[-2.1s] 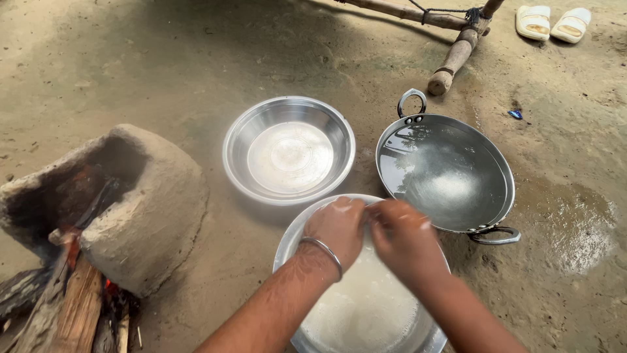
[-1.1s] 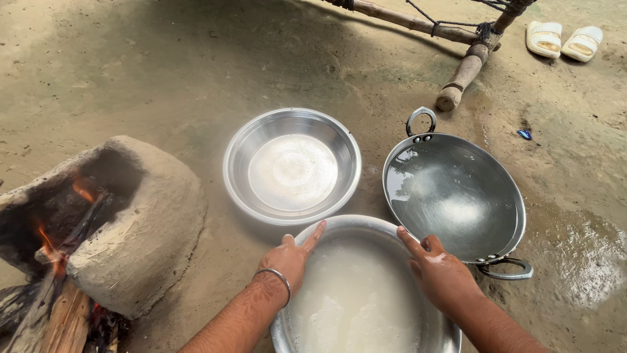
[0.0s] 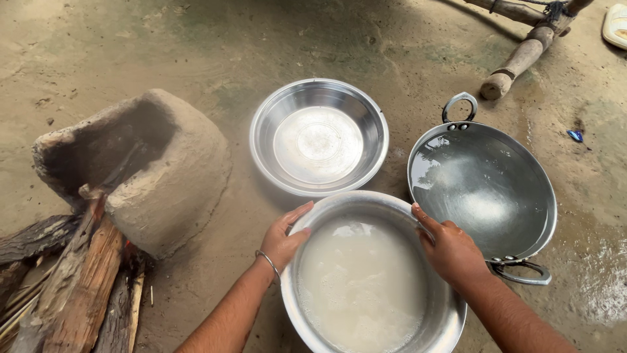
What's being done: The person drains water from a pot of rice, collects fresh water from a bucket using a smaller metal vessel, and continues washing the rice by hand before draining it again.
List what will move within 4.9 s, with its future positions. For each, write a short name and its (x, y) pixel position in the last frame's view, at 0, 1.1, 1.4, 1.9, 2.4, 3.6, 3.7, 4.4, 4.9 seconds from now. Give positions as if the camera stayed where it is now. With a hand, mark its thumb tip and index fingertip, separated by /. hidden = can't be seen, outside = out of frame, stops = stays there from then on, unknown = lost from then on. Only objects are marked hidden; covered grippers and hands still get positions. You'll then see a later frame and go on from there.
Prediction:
large metal pot of rice: (372, 278) (382, 271) (385, 271) (389, 267) stops
left hand: (310, 231)/(313, 201) (302, 224)/(305, 208) (303, 224)/(308, 208) (302, 219)/(308, 206) stops
right hand: (419, 234)/(414, 207) (417, 216)/(412, 194) (421, 216)/(413, 193) (424, 215)/(417, 194) (423, 213)/(416, 190) stops

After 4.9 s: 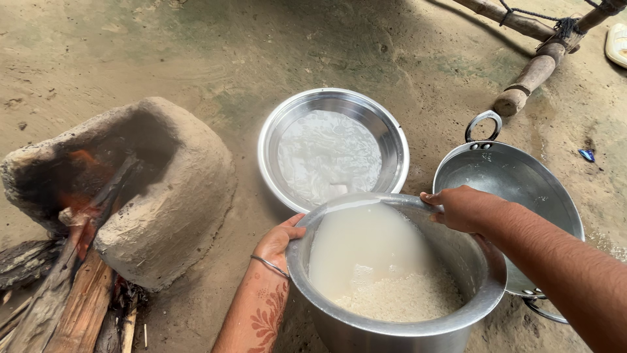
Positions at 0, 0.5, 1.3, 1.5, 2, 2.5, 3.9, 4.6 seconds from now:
left hand: (302, 228)/(311, 216) (300, 228)/(309, 216) (301, 227)/(309, 216) (301, 227)/(308, 216) (299, 227)/(307, 216) (298, 226)/(305, 218) (293, 228)/(301, 218) (292, 227)/(298, 219)

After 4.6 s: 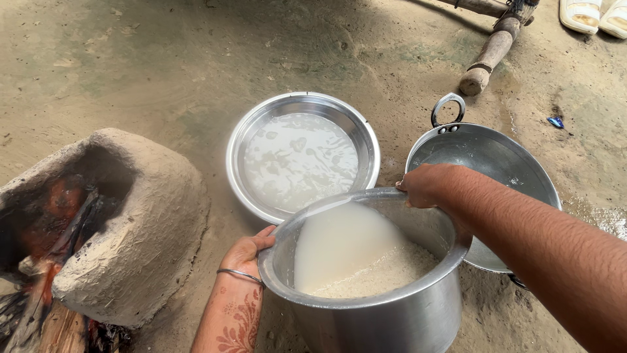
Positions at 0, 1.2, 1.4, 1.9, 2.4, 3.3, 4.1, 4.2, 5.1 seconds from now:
large metal pot of rice: (367, 273) (370, 271) (369, 271) (371, 271) (371, 270) (372, 271) (368, 272) (373, 276) (384, 290)
left hand: (270, 237)/(277, 228) (269, 236)/(276, 227) (269, 237)/(275, 229) (269, 238)/(274, 229) (268, 238)/(273, 230) (269, 237)/(274, 229) (270, 236)/(271, 225) (275, 240)/(275, 222) (283, 256)/(289, 235)
right hand: (411, 206)/(399, 194) (414, 202)/(401, 189) (414, 203)/(407, 192) (415, 203)/(407, 190) (419, 202)/(418, 188) (422, 202)/(422, 191) (416, 214)/(411, 198) (427, 225)/(413, 191) (457, 279)/(459, 233)

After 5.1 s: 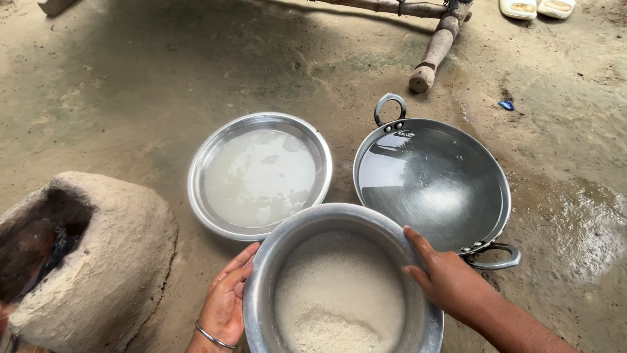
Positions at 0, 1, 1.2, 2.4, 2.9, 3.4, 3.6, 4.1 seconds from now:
large metal pot of rice: (343, 289) (354, 304) stops
left hand: (250, 267)/(258, 247) (283, 262)/(280, 249) (299, 251)/(284, 222) (454, 276)/(432, 213) (606, 308)/(576, 243) outside outside outside
right hand: (411, 273)/(413, 231) (450, 273)/(449, 261) (449, 269)/(443, 253) outside outside outside outside outside

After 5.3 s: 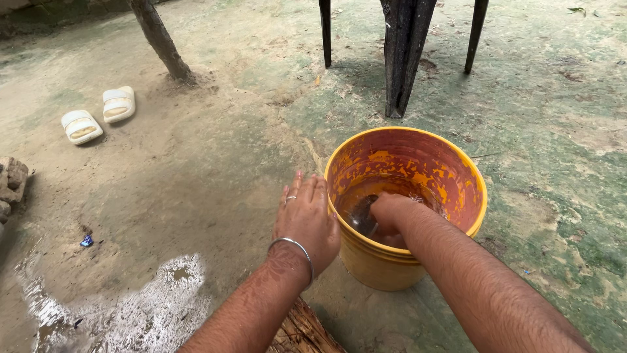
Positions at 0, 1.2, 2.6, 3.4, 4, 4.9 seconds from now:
small round steel vessel (lota): (370, 216) (284, 192) outside outside outside outside
left hand: (331, 215)/(320, 173) (192, 233)/(162, 195) outside outside outside outside
right hand: (383, 236)/(378, 225) (303, 216)/(299, 192) outside outside outside outside

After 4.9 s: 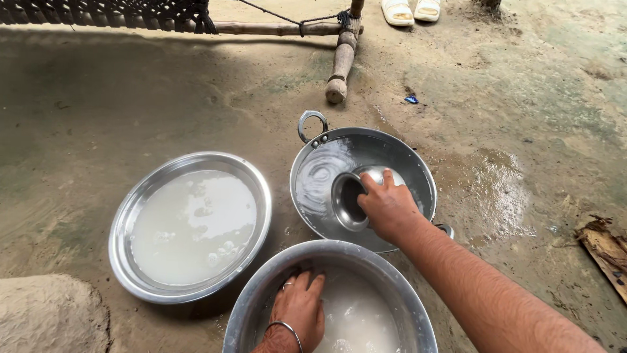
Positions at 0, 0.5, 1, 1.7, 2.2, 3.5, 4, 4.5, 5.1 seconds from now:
small round steel vessel (lota): (367, 198) (380, 194) (372, 197) (402, 211) outside (377, 212) (369, 185) (370, 205) (370, 205)
left hand: (316, 308)/(319, 277) (320, 320)/(323, 283) (323, 319)/(326, 284) (315, 318)/(311, 288) (316, 327)/(321, 296) (323, 328)/(326, 301) (325, 327)/(320, 288) (327, 308)/(324, 300) (315, 325)/(311, 325)
right hand: (379, 216)/(368, 203) (382, 214)/(374, 210) (377, 214)/(370, 212) (434, 222)/(423, 213) outside/(401, 344) (417, 222)/(408, 210) (380, 194)/(378, 183) (349, 293)/(352, 283) (352, 313)/(343, 320)

